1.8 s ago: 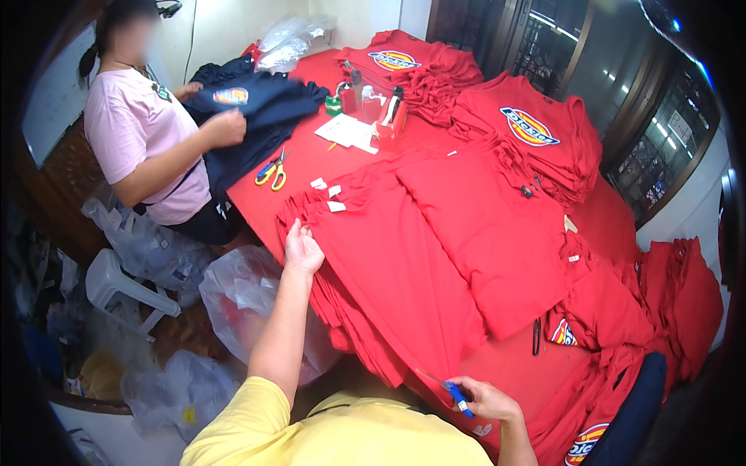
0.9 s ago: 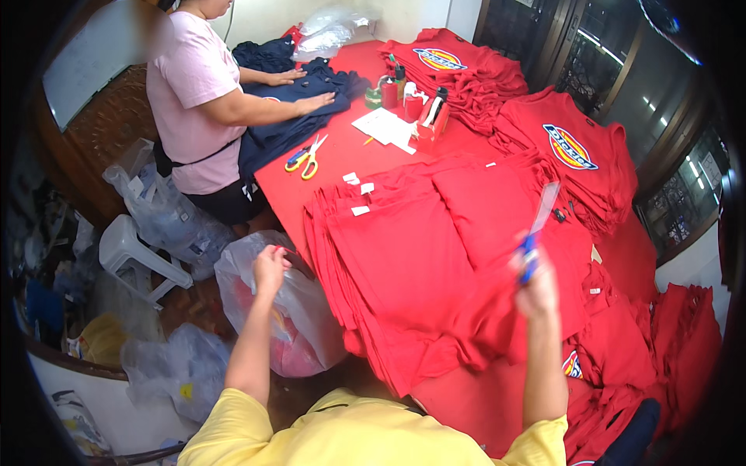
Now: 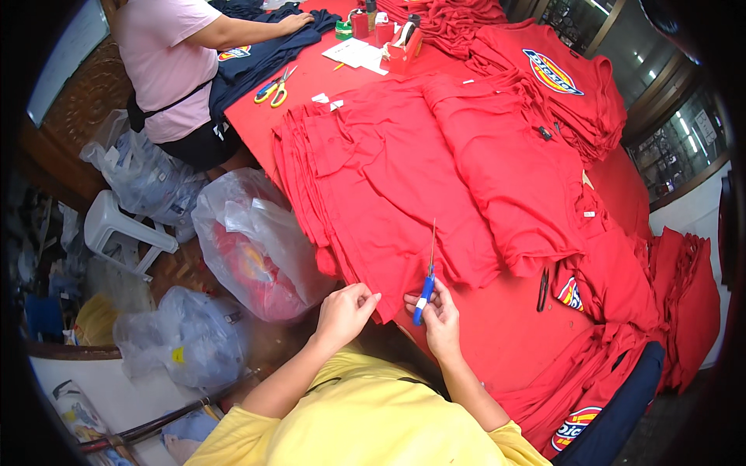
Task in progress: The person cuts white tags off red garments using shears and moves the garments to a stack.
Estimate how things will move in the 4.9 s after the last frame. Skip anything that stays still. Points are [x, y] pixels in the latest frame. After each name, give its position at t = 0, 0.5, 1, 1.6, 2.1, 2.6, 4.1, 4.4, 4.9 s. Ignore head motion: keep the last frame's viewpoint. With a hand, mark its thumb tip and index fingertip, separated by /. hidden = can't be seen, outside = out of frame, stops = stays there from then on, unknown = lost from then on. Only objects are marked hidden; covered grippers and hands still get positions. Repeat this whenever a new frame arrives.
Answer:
blue-handled shears: [429, 280] [430, 297] [434, 299] [364, 225] [367, 223] [363, 212] [353, 200] [359, 205] [357, 197]
red shirt: [390, 196] [398, 203] [397, 201] [389, 188] [393, 179] [392, 174] [392, 170] stops
left hand: [378, 297]/[367, 303] [396, 307]/[399, 301] [326, 179]/[333, 173] [335, 198]/[335, 184] [336, 193]/[334, 175] [331, 178]/[331, 162] [329, 174]/[330, 155] [331, 174]/[332, 152] [323, 163]/[326, 146]
right hand: [422, 304]/[430, 279] [406, 328]/[426, 292] [437, 325]/[442, 293] [375, 255]/[383, 220] [378, 250]/[381, 220] [374, 238]/[378, 211] [367, 229]/[369, 198] [370, 234]/[372, 208] [367, 225]/[371, 196]

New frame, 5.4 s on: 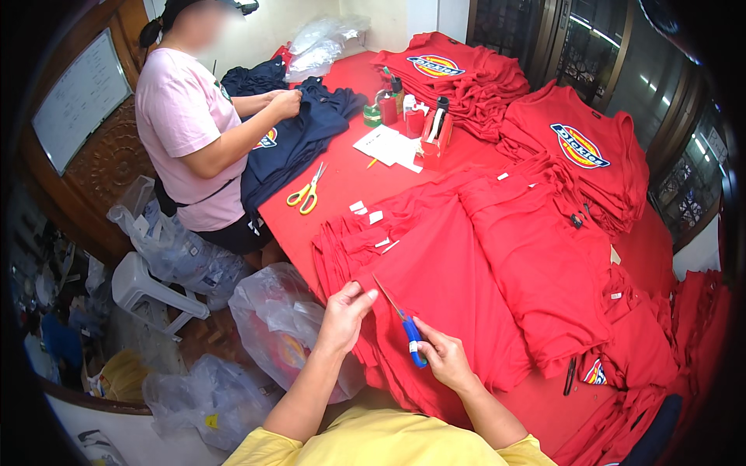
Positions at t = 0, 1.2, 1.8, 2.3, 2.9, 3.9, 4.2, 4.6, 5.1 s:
blue-handled shears: [406, 320] [451, 329] [429, 407] [641, 278] [495, 407] [453, 427] [520, 364] [633, 356] [471, 270]
red shirt: [439, 290] [425, 297] [421, 295] [539, 253] [537, 263] [537, 263] [537, 263] hidden hidden
red shirt: hidden hidden hidden [414, 317] [432, 321] [427, 305] [438, 302] [528, 252] [524, 264]
red shirt: hidden hidden hidden hidden hidden hidden hidden [428, 331] [412, 304]
left hand: [373, 295]/[374, 275] [326, 274]/[319, 253] [333, 273]/[316, 252] [386, 372]/[383, 375] [423, 419]/[424, 412] [330, 254]/[343, 252] [365, 231]/[359, 233] [431, 290]/[426, 275] [425, 410]/[418, 404]
right hand: [416, 346]/[417, 319] [446, 359]/[457, 327] [438, 427]/[437, 401] [634, 286]/[632, 278] [481, 426]/[501, 401] [470, 436]/[463, 419] [524, 378]/[527, 352] [616, 364]/[635, 350] [481, 291]/[484, 266]

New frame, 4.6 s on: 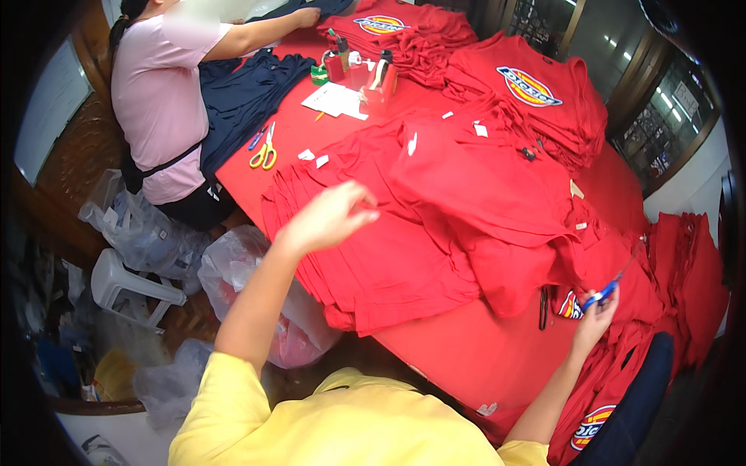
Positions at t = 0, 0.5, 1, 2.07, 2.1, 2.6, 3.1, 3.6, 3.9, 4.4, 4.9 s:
blue-handled shears: [611, 288] [422, 200] [514, 140] [425, 370] [425, 367] [425, 367] [422, 365] [418, 364] [418, 363] [421, 317] [408, 312]
red shirt: [484, 186] [479, 195] [477, 197] [489, 207] stops
red shirt: [379, 256] [367, 240] [373, 240] [389, 246] [388, 243] [394, 238] [393, 240] [391, 237] stops
left hand: [375, 212]/[370, 200] [394, 351]/[386, 345] [393, 344]/[399, 345] [393, 341]/[400, 319] [392, 341]/[399, 319] [391, 336]/[393, 313] [393, 333]/[395, 312] [394, 338]/[398, 316] [395, 337]/[400, 313] [396, 329]/[401, 331] [333, 256]/[328, 244]
right hand: [593, 296]/[611, 282] [435, 222]/[434, 194] [511, 162]/[521, 137] [430, 401]/[442, 363] [430, 401]/[442, 364] [428, 395]/[441, 362] [426, 393]/[436, 362] [422, 392]/[434, 359] [424, 391]/[427, 361] [406, 350]/[427, 315] [411, 338]/[413, 309]

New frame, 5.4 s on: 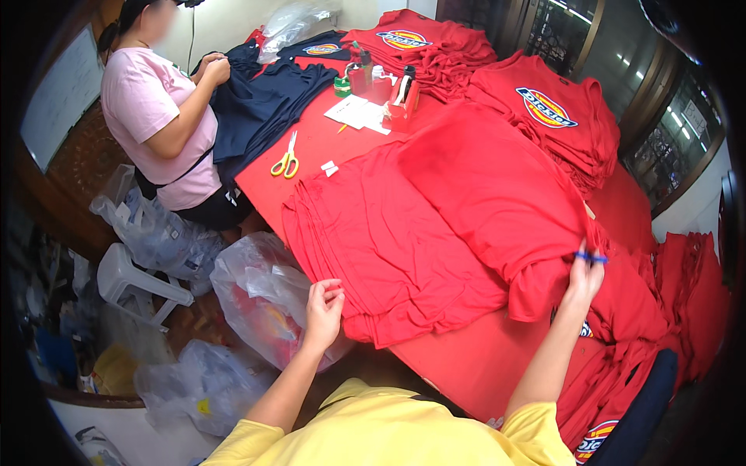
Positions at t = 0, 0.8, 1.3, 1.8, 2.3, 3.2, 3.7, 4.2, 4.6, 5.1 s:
blue-handled shears: [590, 255] [428, 310] [443, 324] [442, 356] [433, 370] [436, 388] [429, 382] [426, 376] [425, 373] [422, 368]
red shirt: [379, 250] [386, 244] [388, 248] [396, 257] [392, 258] [406, 267] [407, 269] [406, 268] [403, 265] [401, 261]
left hand: [342, 292]/[340, 284] [346, 285]/[347, 298] [358, 320]/[359, 320] [384, 361]/[384, 360] [392, 358]/[382, 358] [391, 352]/[395, 341] [401, 358]/[401, 338] [409, 363]/[409, 338] [410, 368]/[408, 337] [406, 361]/[407, 329]
right hand: [595, 248]/[592, 240] [429, 334]/[434, 309] [439, 346]/[446, 322] [441, 378]/[445, 354] [436, 394]/[436, 369] [441, 413]/[450, 383] [436, 405]/[445, 376] [435, 400]/[436, 373] [433, 399]/[434, 371] [429, 394]/[431, 365]

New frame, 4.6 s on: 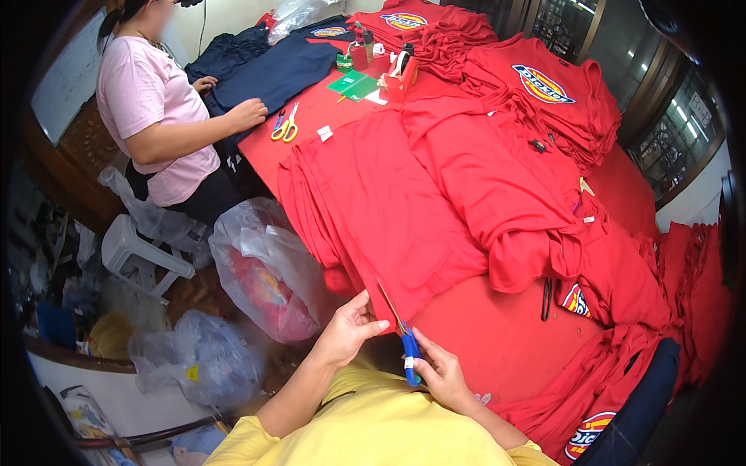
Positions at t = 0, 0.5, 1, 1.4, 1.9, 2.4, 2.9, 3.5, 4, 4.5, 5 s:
blue-handled shears: [404, 333] [401, 326] [397, 315] [416, 285] [428, 306] [380, 234] [347, 206] [345, 200] [344, 193] [342, 188] [358, 186]
red shirt: [386, 214] [384, 212] [383, 209] [383, 212] [395, 221] [394, 218] [391, 201] [389, 197] [390, 191] stops
left hand: [386, 322]/[387, 289] [383, 313]/[387, 281] [377, 299]/[379, 266] [400, 321]/[401, 308] [303, 166]/[309, 164] [326, 189]/[328, 187] [324, 183]/[326, 171] [327, 182]/[329, 167] [324, 172]/[326, 159] [323, 167]/[325, 153] [326, 172]/[329, 156]
right hand: [412, 363]/[414, 332] [408, 356]/[412, 325] [406, 342]/[404, 317] [404, 320]/[425, 283] [427, 337]/[432, 305] [387, 259]/[391, 232] [355, 231]/[361, 203] [355, 218]/[356, 194] [353, 215]/[355, 189] [351, 209]/[354, 182] [363, 207]/[362, 185]

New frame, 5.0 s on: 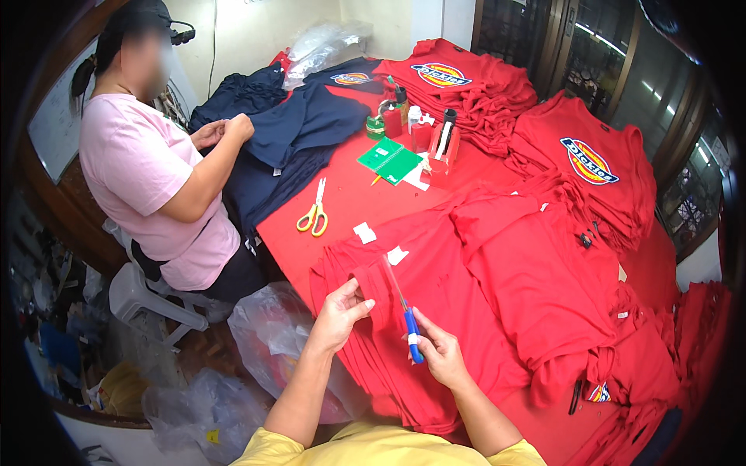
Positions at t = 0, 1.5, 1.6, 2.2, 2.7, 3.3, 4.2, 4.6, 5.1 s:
blue-handled shears: [408, 313] [633, 348] [620, 359] [462, 385] [468, 431] [412, 419] [481, 437] [479, 434] [477, 368]
red shirt: [441, 309] [543, 247] [540, 257] [540, 282] stops
red shirt: hidden [429, 319] [429, 319] [429, 319] [434, 337] [429, 337] [427, 321] [430, 323] [425, 319]
left hand: [374, 303]/[375, 280] [377, 379]/[365, 369] [383, 383]/[373, 380] [420, 414]/[402, 418] [432, 444]/[422, 443] [415, 443]/[423, 426] [345, 271]/[348, 280] [341, 273]/[342, 278] [350, 281]/[343, 291]
right hand: [414, 339]/[412, 312] [623, 336]/[626, 325] [617, 354]/[622, 344] [463, 409]/[472, 381] [465, 450]/[477, 424] [428, 434]/[417, 409] [491, 451]/[481, 433] [489, 449]/[480, 430] [481, 396]/[477, 370]

